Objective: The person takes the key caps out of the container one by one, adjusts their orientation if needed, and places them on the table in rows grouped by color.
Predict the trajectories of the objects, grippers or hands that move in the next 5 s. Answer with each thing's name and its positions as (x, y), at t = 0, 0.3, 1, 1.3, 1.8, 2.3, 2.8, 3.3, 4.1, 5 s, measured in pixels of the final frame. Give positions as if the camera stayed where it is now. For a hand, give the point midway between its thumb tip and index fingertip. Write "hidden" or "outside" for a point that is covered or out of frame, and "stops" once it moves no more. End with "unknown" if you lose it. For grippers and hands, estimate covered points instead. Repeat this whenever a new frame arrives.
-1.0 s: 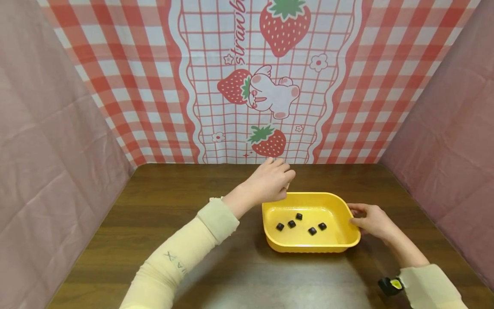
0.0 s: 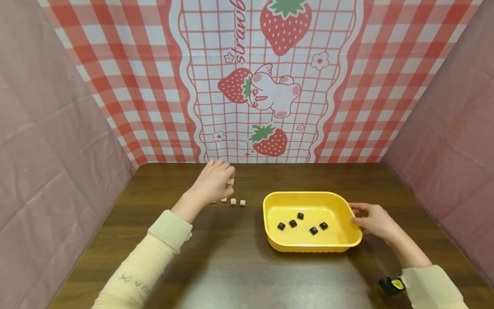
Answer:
white key cap: (231, 182) (218, 186) (203, 197) stops
left hand: (235, 182) (222, 186) (207, 197) (207, 199) (205, 200) (206, 198) (210, 193) (222, 189) (249, 193) (285, 215)

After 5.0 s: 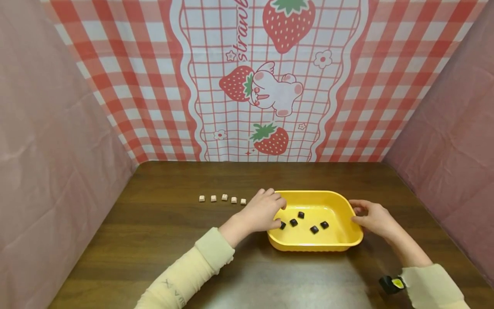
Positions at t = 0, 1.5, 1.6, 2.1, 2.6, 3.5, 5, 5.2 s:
black key cap: (283, 225) (288, 219) (287, 218) (280, 210) (261, 203) (239, 208) (245, 214) (244, 216)
left hand: (286, 214) (291, 221) (291, 219) (284, 211) (267, 203) (243, 209) (250, 214) (250, 211)

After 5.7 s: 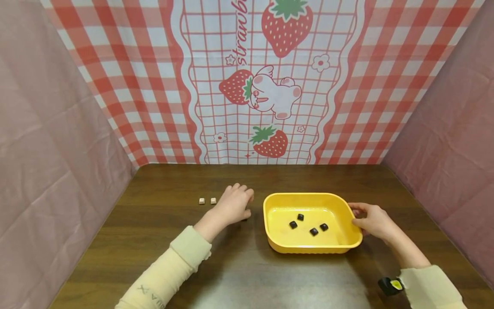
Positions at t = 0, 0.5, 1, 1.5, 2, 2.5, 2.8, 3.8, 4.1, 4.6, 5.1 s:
black key cap: (293, 225) (293, 225) (293, 225) (293, 225) (293, 225) (294, 225) (294, 225) (292, 214) (287, 211) (273, 205) (254, 204)
left hand: (254, 206) (265, 202) (280, 203) (295, 211) (300, 220) (298, 226) (297, 226) (296, 215) (291, 211) (278, 206) (260, 205)

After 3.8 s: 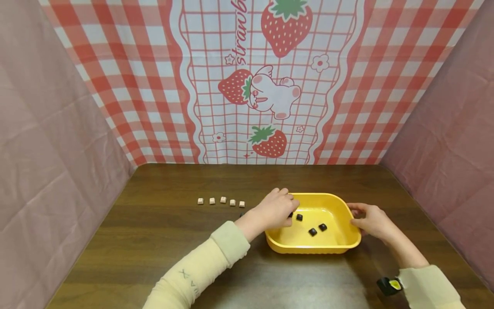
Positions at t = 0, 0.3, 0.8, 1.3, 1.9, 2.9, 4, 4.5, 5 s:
black key cap: (291, 215) (286, 211) (273, 205) (253, 204) (235, 206) (233, 213) hidden hidden hidden
left hand: (295, 215) (290, 211) (277, 206) (259, 205) (240, 208) (238, 214) (250, 205) (264, 200) (281, 199)

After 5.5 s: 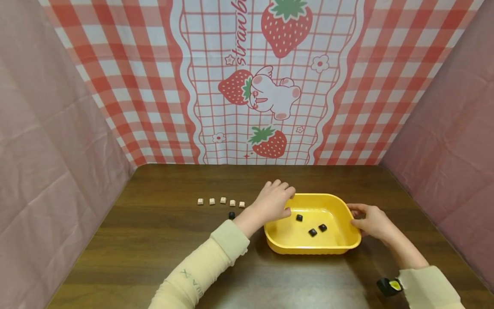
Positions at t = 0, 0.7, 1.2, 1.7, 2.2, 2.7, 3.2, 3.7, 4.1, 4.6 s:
black key cap: (299, 218) (299, 218) (301, 218) (298, 217) (296, 215) (293, 214) (280, 208) (259, 203) (242, 201) (225, 205)
left hand: (295, 203) (305, 213) (308, 215) (306, 216) (306, 215) (299, 211) (285, 207) (264, 203) (247, 202) (230, 206)

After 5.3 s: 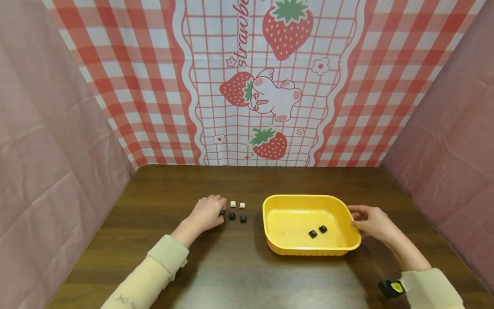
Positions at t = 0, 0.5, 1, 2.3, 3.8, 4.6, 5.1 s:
left hand: (226, 213) (228, 214) (230, 208) (274, 203) (318, 228) stops

